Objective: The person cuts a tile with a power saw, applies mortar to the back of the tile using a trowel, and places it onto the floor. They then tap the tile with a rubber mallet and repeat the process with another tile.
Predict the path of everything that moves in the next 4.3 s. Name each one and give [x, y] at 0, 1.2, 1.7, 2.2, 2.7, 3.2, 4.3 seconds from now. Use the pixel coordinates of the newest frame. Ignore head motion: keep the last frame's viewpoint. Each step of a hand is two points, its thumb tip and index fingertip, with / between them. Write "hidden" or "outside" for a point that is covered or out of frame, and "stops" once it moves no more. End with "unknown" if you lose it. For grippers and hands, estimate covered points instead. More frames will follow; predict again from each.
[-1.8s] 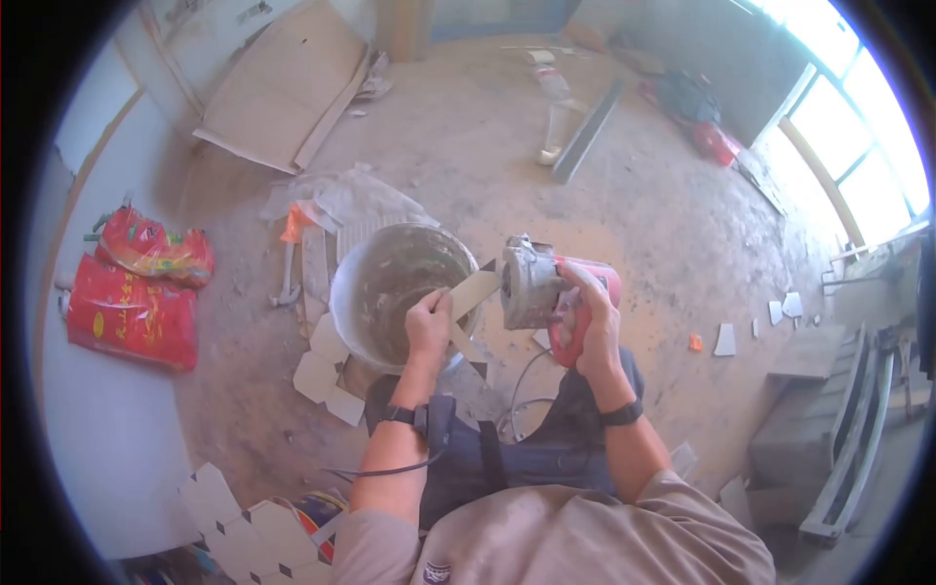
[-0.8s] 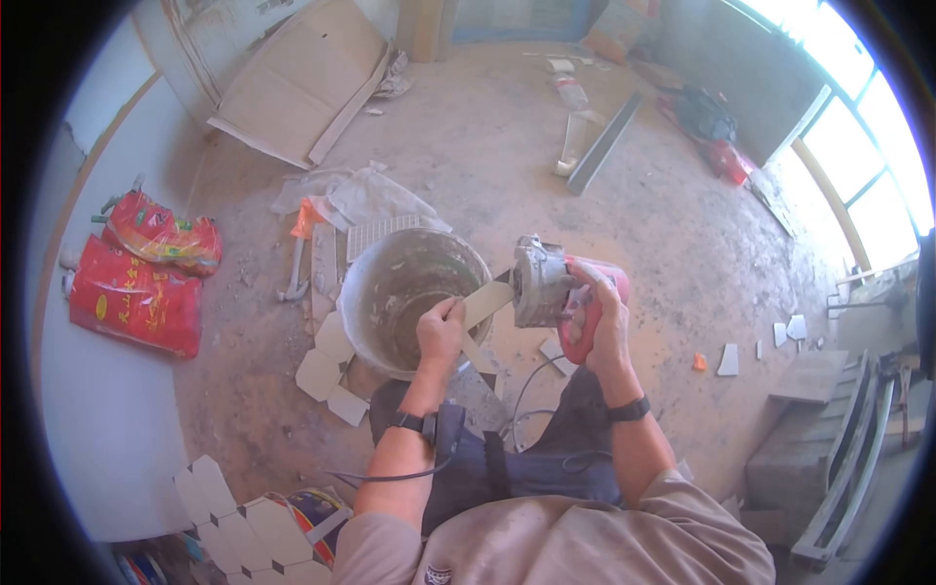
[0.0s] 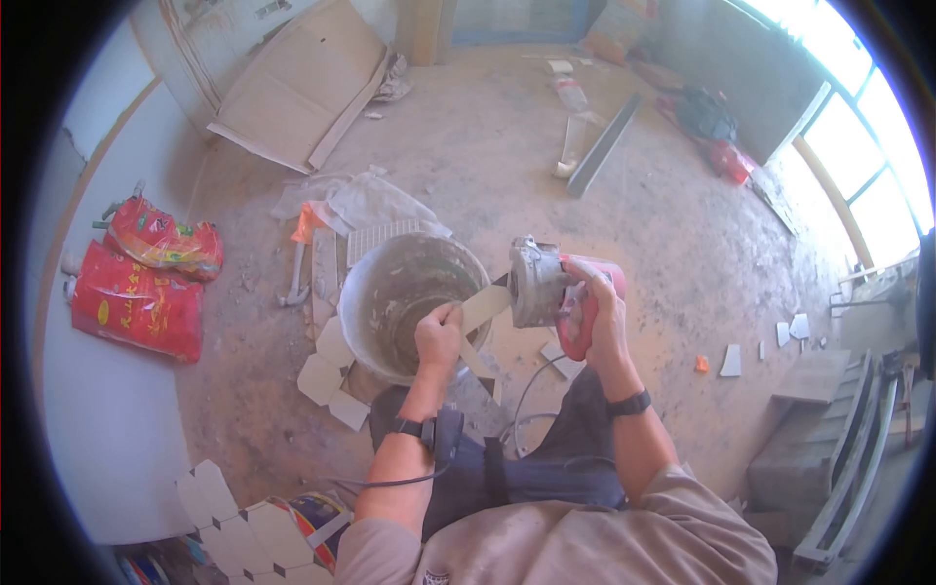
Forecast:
red and grey power saw: [562, 288] [574, 355] [566, 350] [553, 344] [548, 346] stops
L-shaped cream tile piece with black corners: [478, 310] [470, 282] stops
left hand: [458, 309]/[456, 304] [440, 273]/[446, 279] stops
right hand: [596, 275]/[576, 265] [615, 353]/[590, 335] [610, 346]/[583, 331] [599, 340]/[575, 322] [598, 339]/[572, 324] [601, 343]/[571, 330] [605, 342]/[571, 328]

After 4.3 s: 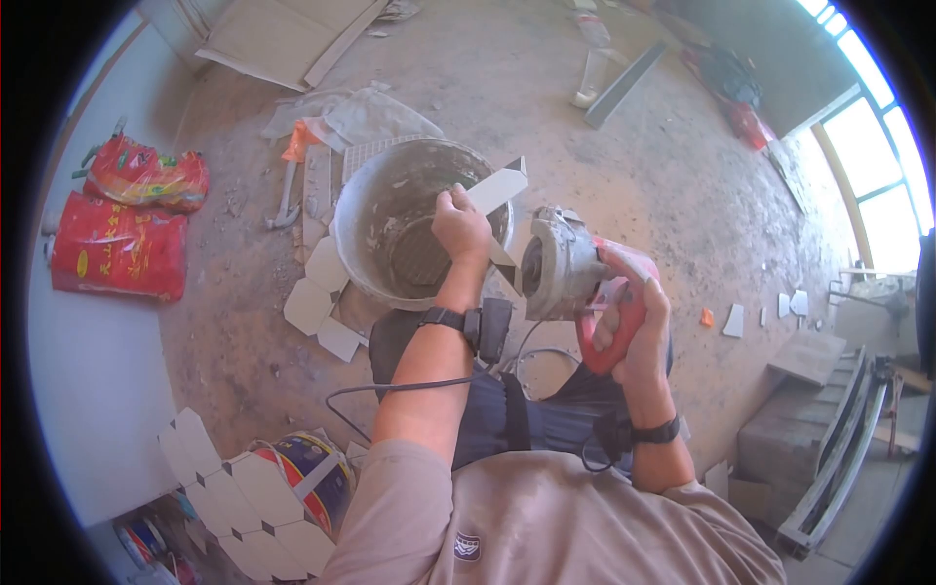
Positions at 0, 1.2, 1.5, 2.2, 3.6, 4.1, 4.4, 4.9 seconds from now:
red and grey power saw: [582, 276] [607, 283] [649, 274] [628, 231] [745, 359] [651, 330] [643, 339] [621, 328]
L-shaped cream tile piece with black corners: [491, 195] [493, 200] [423, 202] [408, 309] [557, 334] [585, 337] [577, 337] [572, 333]
left hand: [457, 183]/[460, 195] [461, 183]/[464, 193] [398, 201]/[401, 197] [379, 288]/[389, 281] [554, 319]/[550, 323] [577, 331]/[573, 316] [555, 352]/[554, 335] [563, 352]/[563, 338]
right hand: [653, 277]/[613, 256] [675, 283]/[640, 261] [733, 290]/[684, 258] [694, 243]/[662, 219] [766, 370]/[764, 345] [681, 333]/[665, 322] [667, 339]/[653, 329] [644, 331]/[630, 320]

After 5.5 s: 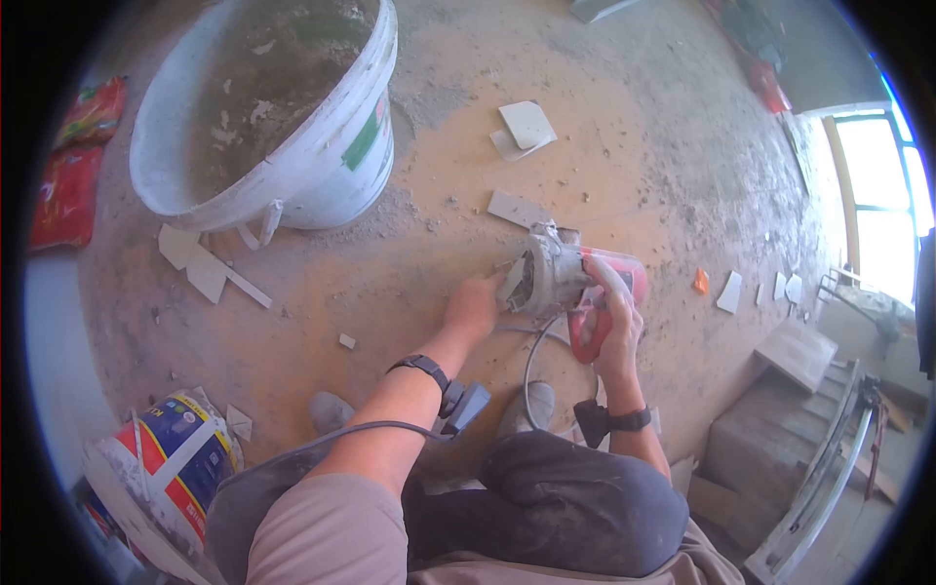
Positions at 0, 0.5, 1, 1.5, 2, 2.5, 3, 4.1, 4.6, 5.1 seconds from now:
red and grey power saw: [575, 281] [573, 277] [573, 277] [573, 276] [573, 273] [572, 276] [573, 267] [574, 276] [573, 261] [575, 271]
right hand: [619, 291]/[598, 268] [615, 293]/[595, 270] [615, 289]/[596, 264] [614, 287]/[597, 261] [614, 285]/[596, 264] [616, 283]/[596, 264] [616, 274]/[597, 252] [619, 282]/[595, 267] [617, 266]/[595, 250] [619, 277]/[596, 260]

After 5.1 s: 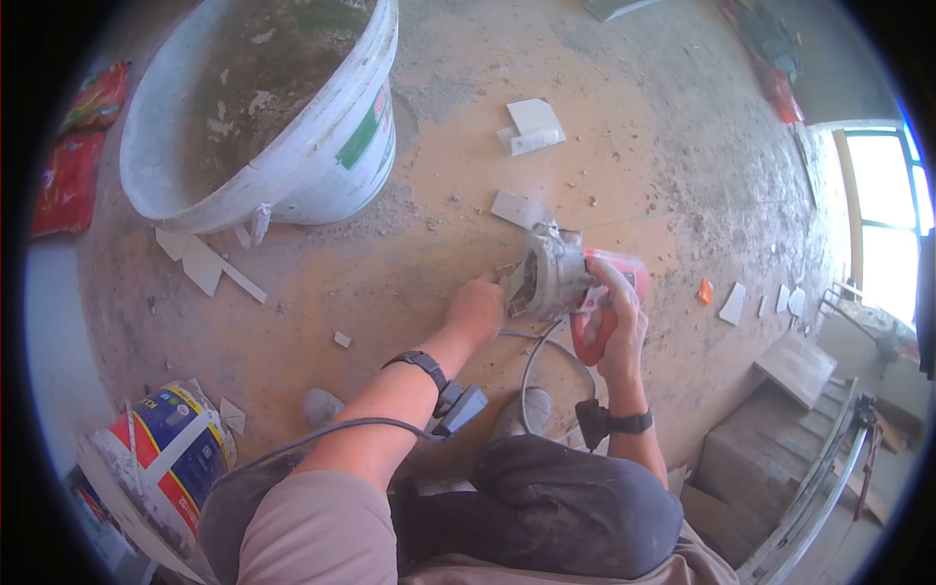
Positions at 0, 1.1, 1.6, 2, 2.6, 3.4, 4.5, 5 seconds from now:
red and grey power saw: [578, 281] [580, 272] [579, 275] [578, 281] [579, 280] [624, 314] [586, 277] [657, 312]
L-shaped cream tile piece with black corners: [513, 281] [513, 280] [512, 282] [513, 280] [513, 278] [531, 275] [513, 278] [561, 283]
left hand: [501, 299]/[502, 287] [503, 297]/[501, 289] [501, 300]/[501, 288] [500, 301]/[501, 287] [501, 299]/[501, 286] [505, 303]/[503, 279] [504, 302]/[504, 292] [541, 277]/[551, 257]
right hand: [624, 290]/[601, 270] [625, 275]/[602, 260] [625, 282]/[600, 265] [624, 287]/[600, 270] [620, 287]/[600, 270] [661, 327]/[641, 304] [625, 283]/[601, 264] [710, 340]/[682, 306]

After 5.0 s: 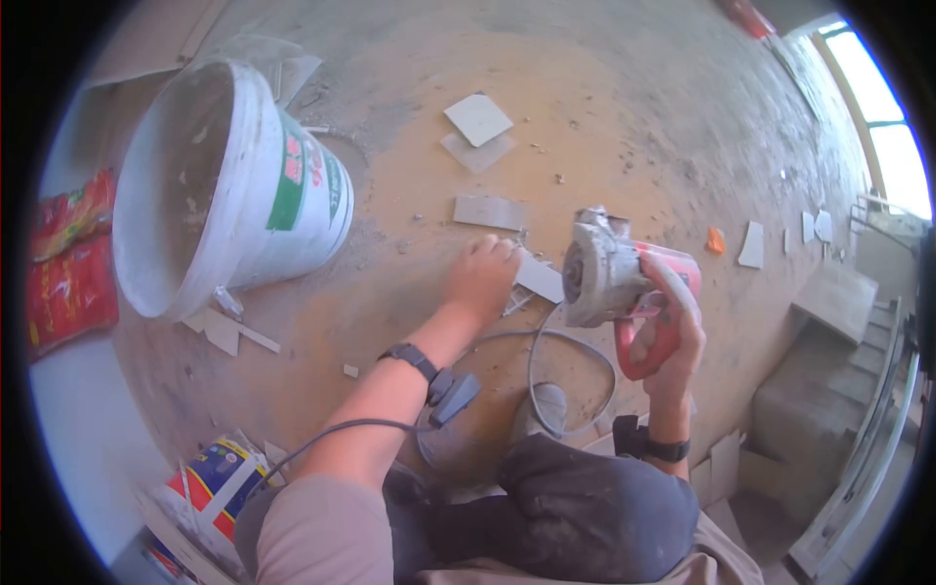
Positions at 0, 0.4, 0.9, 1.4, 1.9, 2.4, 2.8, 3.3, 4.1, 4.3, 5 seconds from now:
red and grey power saw: [624, 284] [675, 309] [651, 308] [600, 310] [588, 311] [584, 311] [581, 311] stops
L-shaped cream tile piece with black corners: [534, 273] [554, 281] [495, 257] [477, 287] [473, 283] stops
left hand: [512, 272]/[516, 250] [528, 262]/[531, 257] [515, 271]/[512, 265] [488, 293]/[494, 290] stops
right hand: [693, 303]/[657, 269] [730, 331]/[707, 294] [710, 330]/[681, 293] [658, 330]/[630, 292] [646, 327]/[614, 293] [644, 327]/[611, 292] [640, 325]/[605, 296] stops

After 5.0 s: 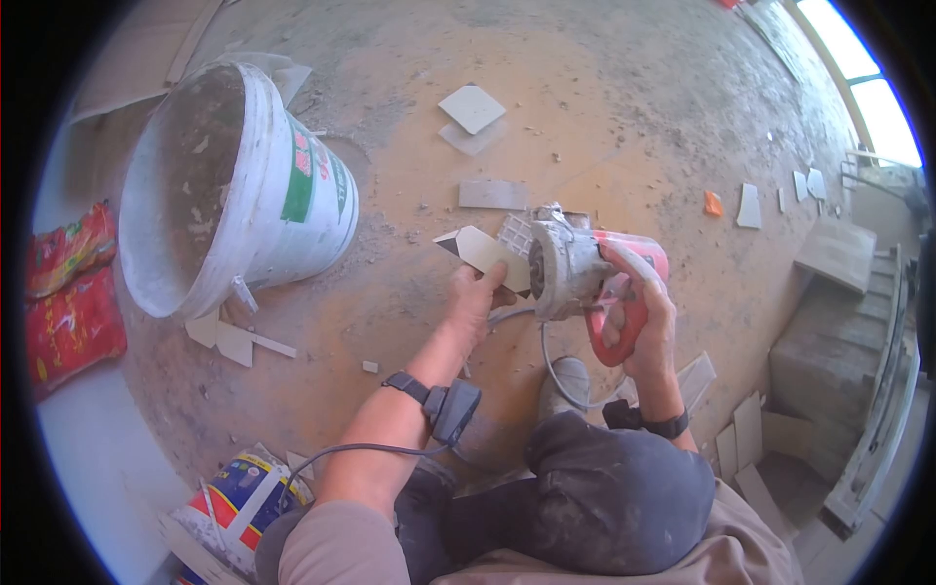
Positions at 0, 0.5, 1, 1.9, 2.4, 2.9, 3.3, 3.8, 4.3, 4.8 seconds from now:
red and grey power saw: [594, 272] [594, 275] [592, 283] [594, 284] [596, 283] [601, 279] [601, 275] [630, 271] [654, 268] [673, 270]
L-shaped cream tile piece with black corners: [490, 256] [487, 256] [477, 247] [483, 236] [483, 237] [491, 245] [488, 246] [488, 269] [483, 279] [510, 271]
left hand: [502, 261]/[504, 260] [502, 260]/[504, 260] [487, 248]/[490, 248] [496, 241]/[500, 240] [497, 241]/[499, 240] [506, 249]/[509, 248] [504, 260]/[502, 253] [492, 277]/[500, 271] [483, 281]/[476, 272] [520, 290]/[491, 272]
right hand: [651, 274]/[616, 254] [647, 274]/[612, 256] [649, 286]/[615, 265] [646, 292]/[615, 268] [649, 290]/[616, 268] [653, 287]/[621, 262] [663, 278]/[625, 257] [693, 271]/[665, 254] [720, 278]/[692, 281] [730, 283]/[720, 279]

